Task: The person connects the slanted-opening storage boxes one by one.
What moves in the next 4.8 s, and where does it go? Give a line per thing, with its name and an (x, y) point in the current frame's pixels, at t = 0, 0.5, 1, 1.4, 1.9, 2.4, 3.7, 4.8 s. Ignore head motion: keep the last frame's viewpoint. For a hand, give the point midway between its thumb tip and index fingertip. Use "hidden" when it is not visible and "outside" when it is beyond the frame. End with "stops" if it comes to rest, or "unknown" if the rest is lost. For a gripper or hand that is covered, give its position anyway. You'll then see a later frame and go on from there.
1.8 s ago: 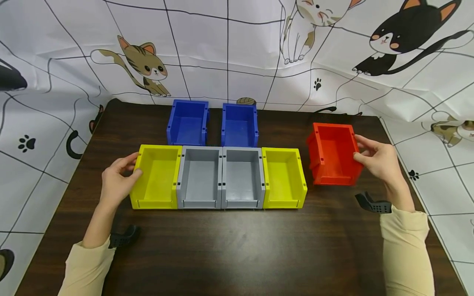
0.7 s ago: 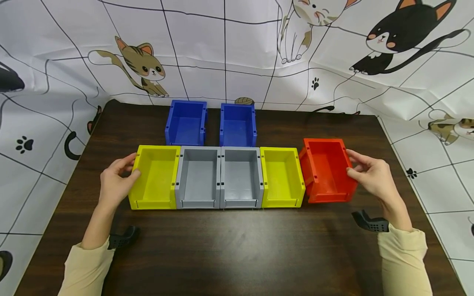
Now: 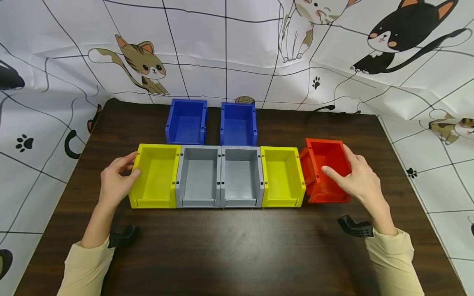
right hand: (331, 156) (319, 156) (317, 155) (315, 155) (303, 154) (303, 153) (298, 157) unknown

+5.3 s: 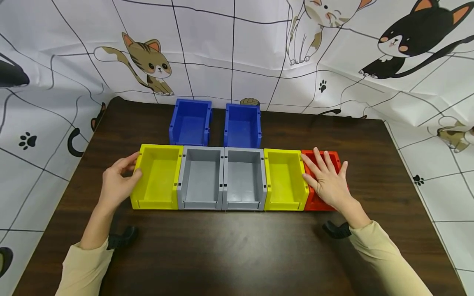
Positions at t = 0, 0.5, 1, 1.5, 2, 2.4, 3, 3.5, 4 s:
red storage box: (323, 180) (322, 179) (323, 182) (313, 182) (307, 182) stops
blue storage box: (243, 127) (243, 127) (243, 127) (243, 127) (243, 127) (243, 126) (247, 125) (268, 120) (298, 118)
connected row of yellow and gray storage boxes: (221, 178) (221, 178) (219, 178) (211, 177) (205, 177) stops
left hand: (138, 161) (138, 161) (134, 161) (126, 161) (119, 159) stops
right hand: (299, 164) (299, 165) (300, 145) (274, 124) (256, 117) (253, 118) (259, 114) (282, 107) (315, 105)

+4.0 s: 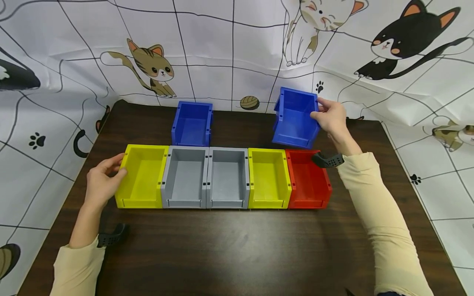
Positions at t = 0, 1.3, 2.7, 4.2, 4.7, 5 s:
blue storage box: (295, 118) (358, 170) (353, 172) (347, 174) (346, 176) (343, 178)
right hand: (312, 106) (371, 153) (366, 159) (325, 159) (324, 160) (318, 162)

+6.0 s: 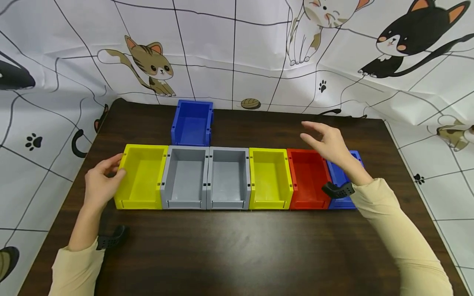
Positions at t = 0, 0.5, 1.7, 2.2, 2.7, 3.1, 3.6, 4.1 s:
red storage box: (310, 179) (310, 179) (310, 179) (310, 179) (310, 179) (310, 179) (310, 179) (297, 182)
blue storage box: (193, 123) (193, 123) (193, 123) (192, 123) (192, 123) (196, 121) (212, 111) (242, 112)
connected row of yellow and gray storage boxes: (206, 178) (204, 178) (196, 177) stops
left hand: (121, 161) (119, 161) (110, 160) stops
right hand: (299, 131) (258, 115) (206, 115) (207, 115) (206, 117) (209, 114) (227, 101) (258, 101)

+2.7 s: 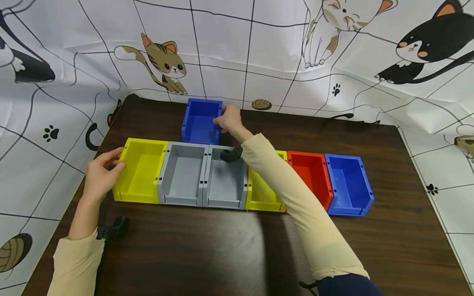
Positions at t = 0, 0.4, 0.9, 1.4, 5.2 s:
blue storage box: (202, 122) (206, 120) (223, 110) (254, 113) (397, 184)
right hand: (217, 116) (220, 114) (238, 101) (270, 102) (406, 169)

